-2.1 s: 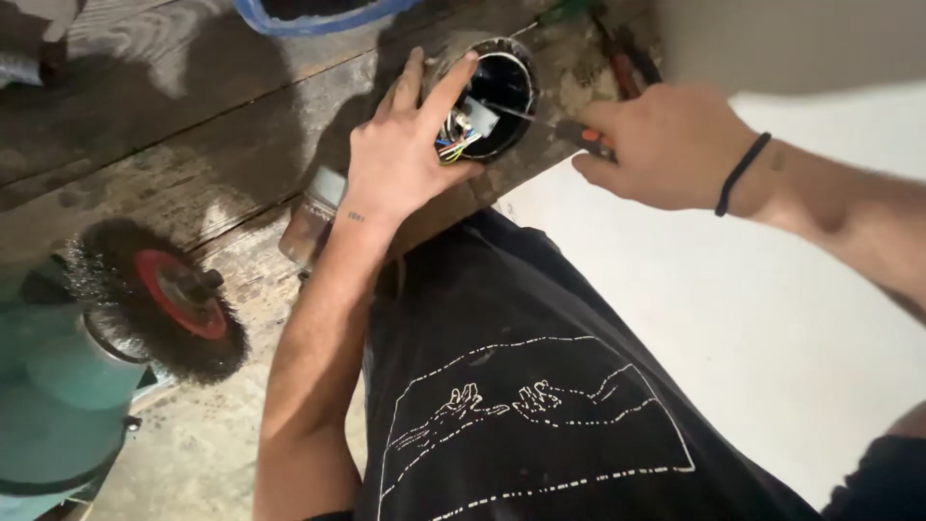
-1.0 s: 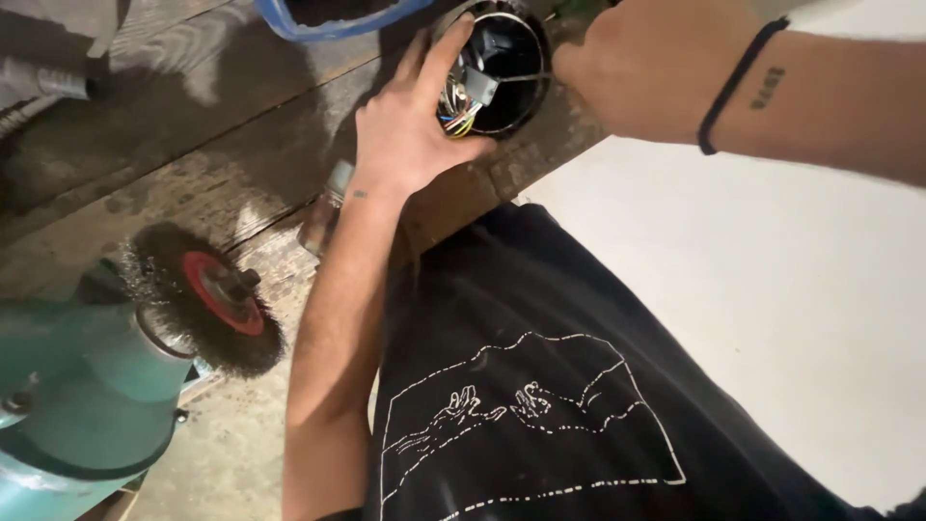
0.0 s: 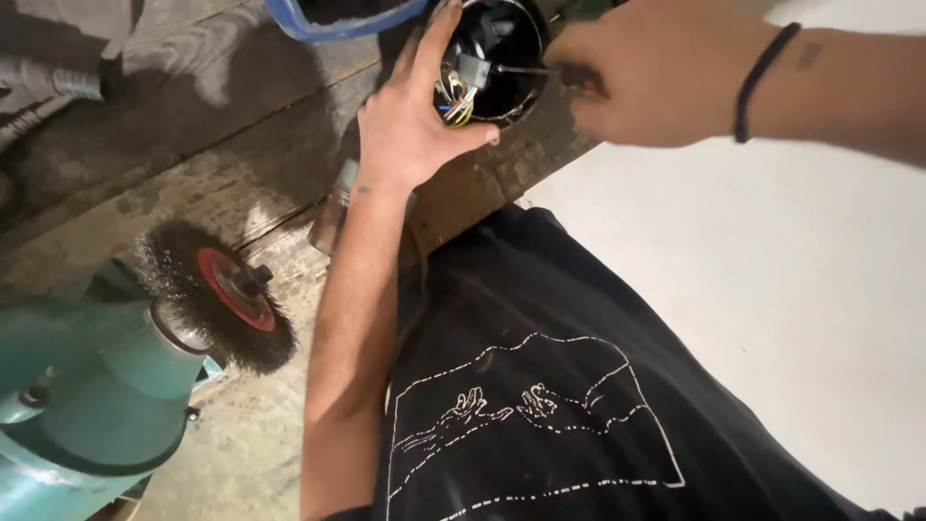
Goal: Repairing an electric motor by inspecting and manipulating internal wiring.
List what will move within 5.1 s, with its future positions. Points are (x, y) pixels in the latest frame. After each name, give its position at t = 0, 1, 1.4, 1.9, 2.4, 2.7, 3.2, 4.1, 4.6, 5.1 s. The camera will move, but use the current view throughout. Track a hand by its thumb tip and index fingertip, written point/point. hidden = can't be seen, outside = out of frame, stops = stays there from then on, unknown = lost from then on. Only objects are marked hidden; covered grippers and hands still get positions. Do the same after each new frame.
black and orange screwdriver: (573, 74) (565, 72) (572, 82) (577, 77) (580, 74) (584, 75) (581, 65) (573, 51) (579, 67) (579, 64)
left hand: (490, 136)/(449, 4) (488, 146)/(459, 16) (488, 141)/(453, 11) (487, 140)/(445, 10) (491, 145)/(466, 16) (493, 145)/(459, 11) (490, 143)/(450, 12) stops
right hand: (584, 103)/(576, 78) (604, 81)/(600, 58) (591, 101)/(588, 96) (595, 109)/(574, 42) (632, 91)/(591, 63) (590, 105)/(601, 69) (582, 90)/(605, 51) (639, 55)/(579, 36) (611, 84)/(570, 73) (643, 61)/(614, 44)

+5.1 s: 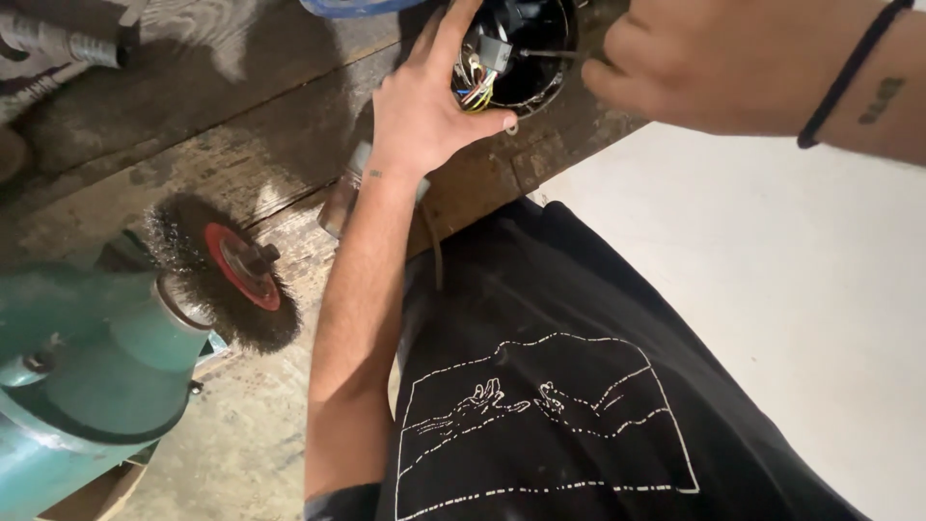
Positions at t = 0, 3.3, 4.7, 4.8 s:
black and orange screwdriver: (605, 56) (595, 52) (758, 176) (673, 159)
round black motor housing with wires: (514, 51) (511, 56) (504, 109) (516, 101)
left hand: (506, 120)/outside (505, 122)/outside (493, 106)/(490, 23) (499, 98)/(503, 26)
right hand: (671, 56)/(643, 37) (618, 59)/(583, 32) (766, 136)/(743, 90) (670, 112)/(658, 72)

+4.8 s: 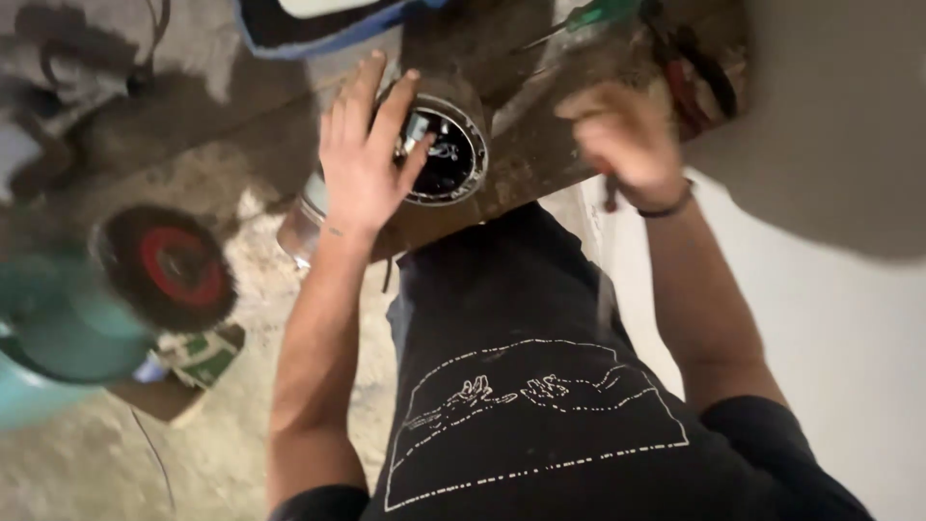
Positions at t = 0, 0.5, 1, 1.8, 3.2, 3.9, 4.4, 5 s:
black and orange screwdriver: (609, 195) (538, 185) (530, 184) (518, 168) (513, 160) (516, 167) (767, 410) (715, 312)
round black motor housing with wires: (437, 142) (422, 140) (438, 136) (419, 112) (424, 98) (430, 104) (411, 168) (411, 168)
left hand: (427, 138)/(406, 76) (447, 169)/(446, 159) (454, 164)/(451, 153) (442, 138)/(430, 139) (440, 140)/(439, 130) (398, 117)/(397, 118) (437, 98)/(433, 97) (529, 195)/(527, 181)
right hand: (603, 147)/(590, 105) (478, 161)/(473, 69) (475, 146)/(470, 60) (472, 121)/(481, 35) (466, 114)/(478, 26) (465, 122)/(483, 23) (672, 404)/(619, 376) (735, 256)/(750, 230)

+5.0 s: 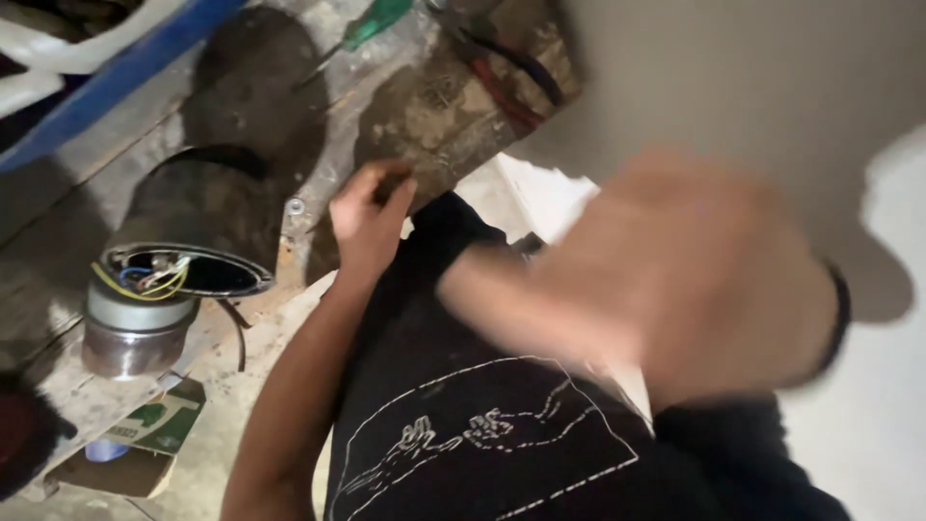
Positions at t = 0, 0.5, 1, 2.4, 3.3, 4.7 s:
black and orange screwdriver: (598, 287) (609, 215) (500, 173) (272, 181) (162, 181) (333, 252)
round black motor housing with wires: (200, 232) (200, 232) (200, 232) (185, 248) (195, 209) (222, 186)
left hand: (411, 183)/(405, 168) (406, 158)/(401, 134) (279, 326)/(136, 283) (191, 282)/(102, 255) (187, 300)/(63, 263) (172, 171)/(163, 135)
right hand: (518, 264)/(512, 232) (641, 150)/(642, 145) (507, 201)/(498, 196) (248, 214)/(246, 170) (186, 187)/(146, 173) (344, 273)/(314, 226)

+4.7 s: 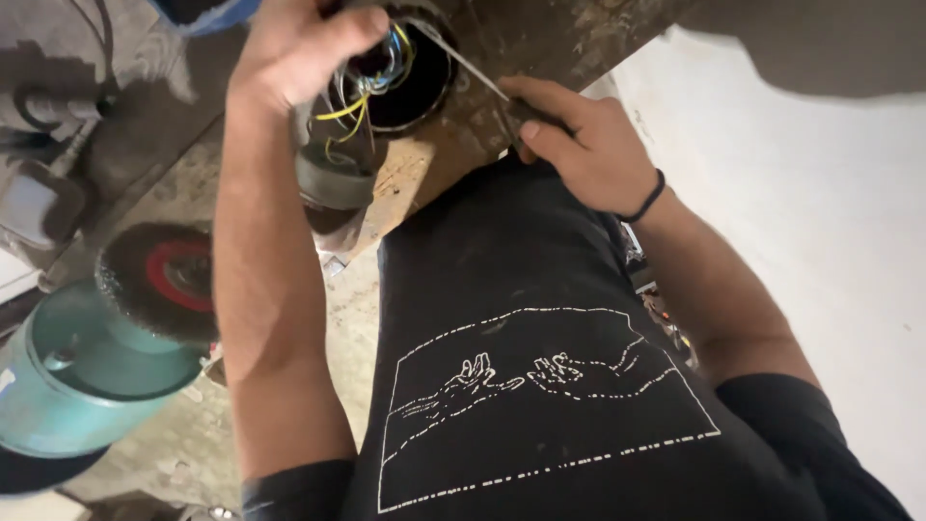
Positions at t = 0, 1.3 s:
black and orange screwdriver: (521, 111) (489, 103)
left hand: (375, 24)/outside (368, 35)/(367, 25)
right hand: (529, 132)/(506, 85) (503, 125)/(475, 83)

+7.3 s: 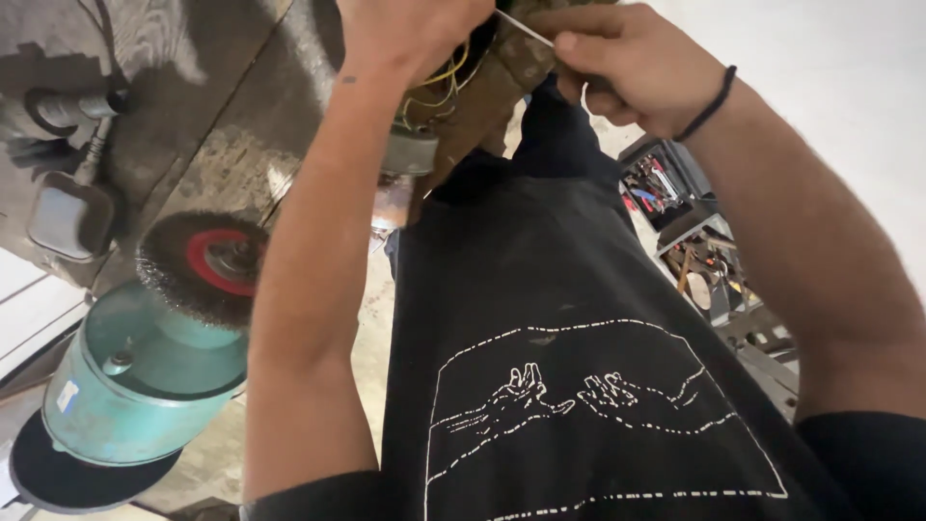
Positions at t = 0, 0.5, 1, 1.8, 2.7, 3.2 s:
black and orange screwdriver: (567, 51) (588, 42) (573, 39) (577, 41) (572, 63) (564, 56)
right hand: (570, 42)/(535, 27) (629, 20)/(592, 4) (575, 55)/(567, 2) (589, 62)/(577, 14) (572, 89)/(571, 31) (578, 93)/(568, 36)

